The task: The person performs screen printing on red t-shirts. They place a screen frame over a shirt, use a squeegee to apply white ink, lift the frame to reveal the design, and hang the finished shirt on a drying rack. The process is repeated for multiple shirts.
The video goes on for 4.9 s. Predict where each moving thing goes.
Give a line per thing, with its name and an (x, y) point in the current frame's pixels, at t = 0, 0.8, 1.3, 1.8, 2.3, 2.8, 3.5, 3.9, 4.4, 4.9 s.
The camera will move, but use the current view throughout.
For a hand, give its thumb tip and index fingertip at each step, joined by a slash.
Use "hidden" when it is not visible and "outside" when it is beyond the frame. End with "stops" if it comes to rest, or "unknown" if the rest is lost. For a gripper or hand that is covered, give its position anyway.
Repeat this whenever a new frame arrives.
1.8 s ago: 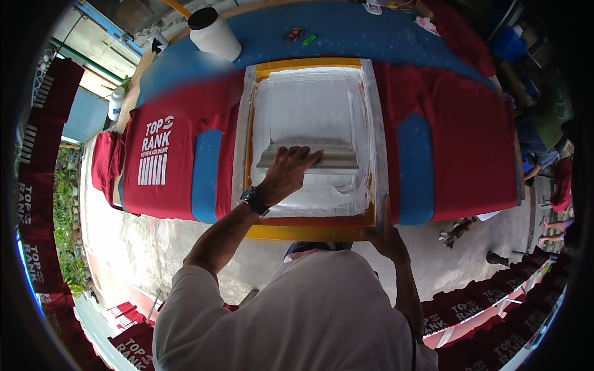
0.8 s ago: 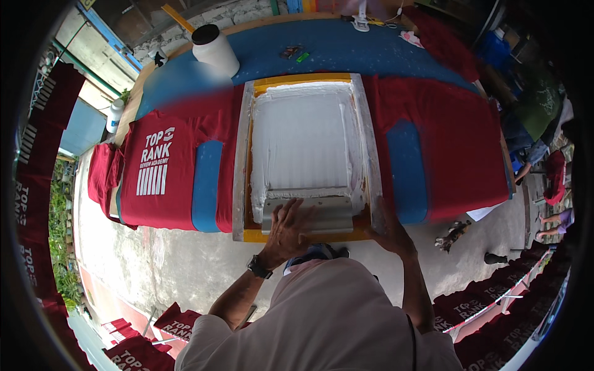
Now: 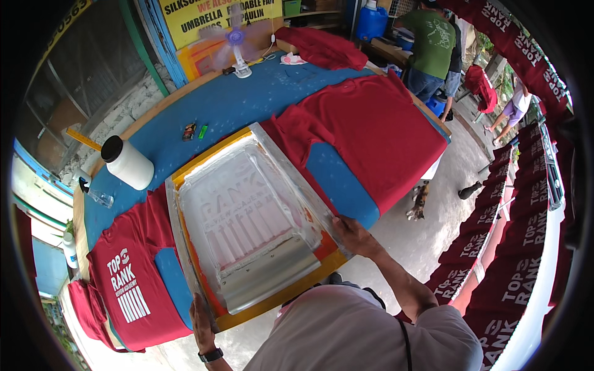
screen printing frame: (249, 223) (352, 165) (417, 145) (402, 126) (393, 131) (391, 133) (406, 125) (406, 126) (404, 125) (400, 120)
metal squeegee: (269, 274) (269, 274) (269, 274) (269, 274) (269, 274) (269, 274) (393, 180) (387, 166) (403, 187) (360, 129)
left hand: (196, 303)/(202, 296) (285, 253)/(289, 263) (382, 206)/(369, 217) (380, 180)/(378, 202) (369, 185)/(363, 204) (371, 189)/(361, 203) (417, 178)/(415, 159) (415, 154)/(416, 139) (425, 173)/(426, 156) (377, 124)/(381, 113)
right hand: (332, 224)/(332, 219) (424, 177)/(413, 179) (457, 160)/(450, 166) (440, 140)/(433, 145) (432, 145)/(429, 150) (432, 145)/(427, 146) (438, 164)/(432, 139) stops

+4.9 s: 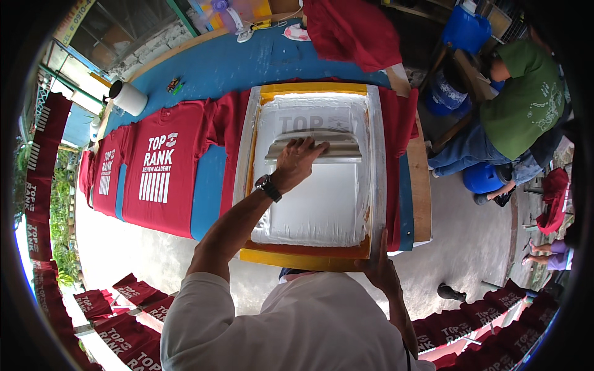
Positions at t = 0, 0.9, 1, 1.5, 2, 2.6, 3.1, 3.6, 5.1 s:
screen printing frame: (313, 173) (312, 176) (311, 177) (310, 182) (314, 175) (312, 180) (311, 186) (298, 194) hidden
metal squeegee: (314, 147) (306, 123) (306, 128) (302, 231) (316, 118) (315, 179) (309, 226) (318, 219) hidden
left hand: (309, 156)/(326, 145) (297, 131)/(314, 117) (296, 137)/(313, 123) (297, 246)/(314, 227) (309, 127)/(327, 114) (308, 193)/(329, 181) (305, 257)/(323, 239) (288, 254)/(284, 235) (205, 234)/(211, 235)
right hand: (357, 263)/(388, 230) (359, 263)/(389, 230) (359, 263)/(389, 230) (359, 260)/(388, 228) (358, 261)/(389, 229) (358, 261)/(389, 228) (357, 256)/(388, 222) (386, 271)/(401, 242) (135, 211)/(131, 204)

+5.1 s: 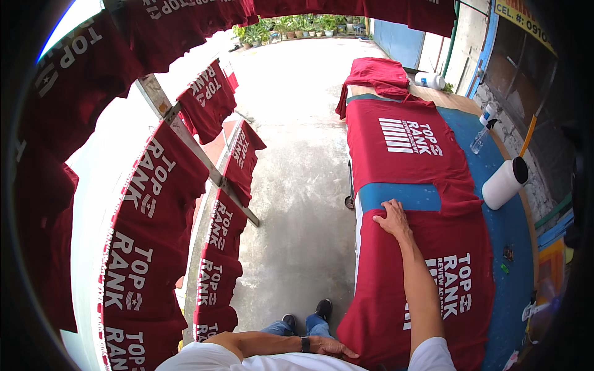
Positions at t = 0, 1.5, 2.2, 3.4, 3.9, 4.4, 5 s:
red printed t-shirt: (432, 283) (418, 235) (327, 68) (328, 66) (366, 49) (404, 45) (448, 57)
left hand: (357, 355)/(355, 360) (329, 242)/(347, 241) (238, 28)/(243, 26) (293, 28)/(295, 27) (331, 26)/(333, 27) (383, 17)/(386, 18) (442, 31)/(446, 30)
right hand: (374, 217)/(383, 204) (468, 108)/(468, 116) outside unknown

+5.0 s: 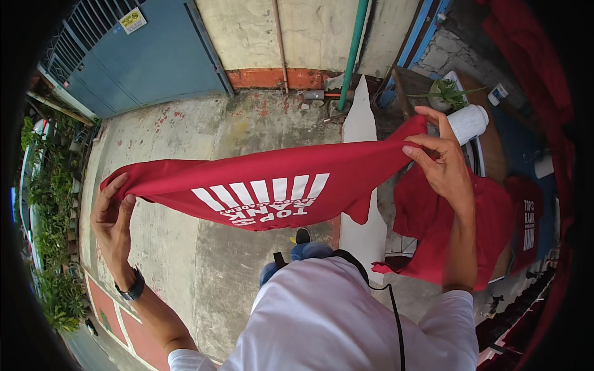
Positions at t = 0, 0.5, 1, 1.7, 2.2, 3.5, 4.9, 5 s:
red printed t-shirt: (269, 188) (303, 97) (353, 33) outside outside outside (530, 31) (530, 31)
left hand: (128, 190)/(121, 170) (221, 19)/(224, 18) outside outside unknown
right hand: (406, 144)/(406, 133) (419, 67)/(419, 63) (432, 3)/(435, 2) unknown

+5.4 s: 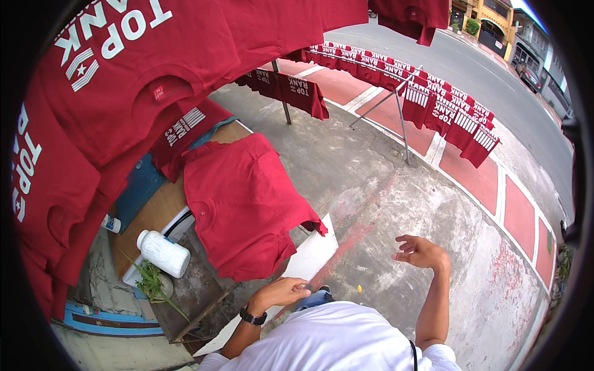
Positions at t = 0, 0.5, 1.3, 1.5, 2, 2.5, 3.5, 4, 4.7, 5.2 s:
left hand: (309, 292)/(305, 283) (346, 222)/(340, 216) (365, 174)/(359, 176) (356, 168)/(351, 170) (340, 124)/(336, 123) (346, 141)/(340, 142) (342, 150)/(336, 150) (341, 150)/(336, 151) (320, 147)/(317, 149) (276, 122)/(272, 125)
right hand: (391, 257)/(400, 240) (418, 256)/(426, 252) (423, 185)/(424, 188) (416, 174)/(418, 178) (422, 100)/(427, 103) outside outside (426, 24)/(420, 11) (370, 151)/(368, 149) (307, 106)/(304, 104)

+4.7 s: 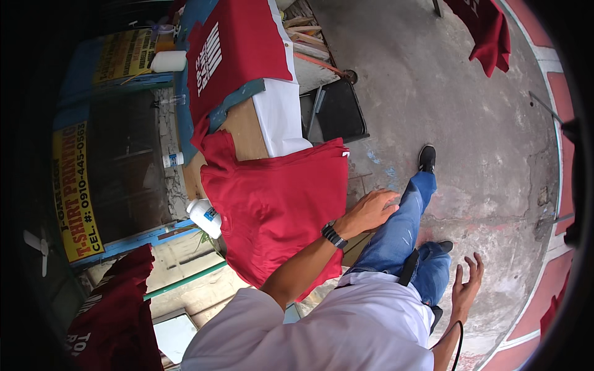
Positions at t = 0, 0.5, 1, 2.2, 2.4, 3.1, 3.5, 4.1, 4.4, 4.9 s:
red printed t-shirt: (223, 58) (223, 58) (223, 58) (211, 47) (202, 37) outside outside outside outside outside
left hand: (397, 208)/(397, 195) (336, 107)/(335, 100) (266, 17)/(268, 18) (213, 3)/(222, 2) (191, 4)/(199, 3) (120, 18)/(123, 18) (108, 4)/(111, 5) unknown
right hand: (462, 267)/(467, 258) (445, 78)/(442, 62) (305, 67)/(315, 78) (299, 78)/(322, 84) (294, 62)/(324, 64) outside unknown

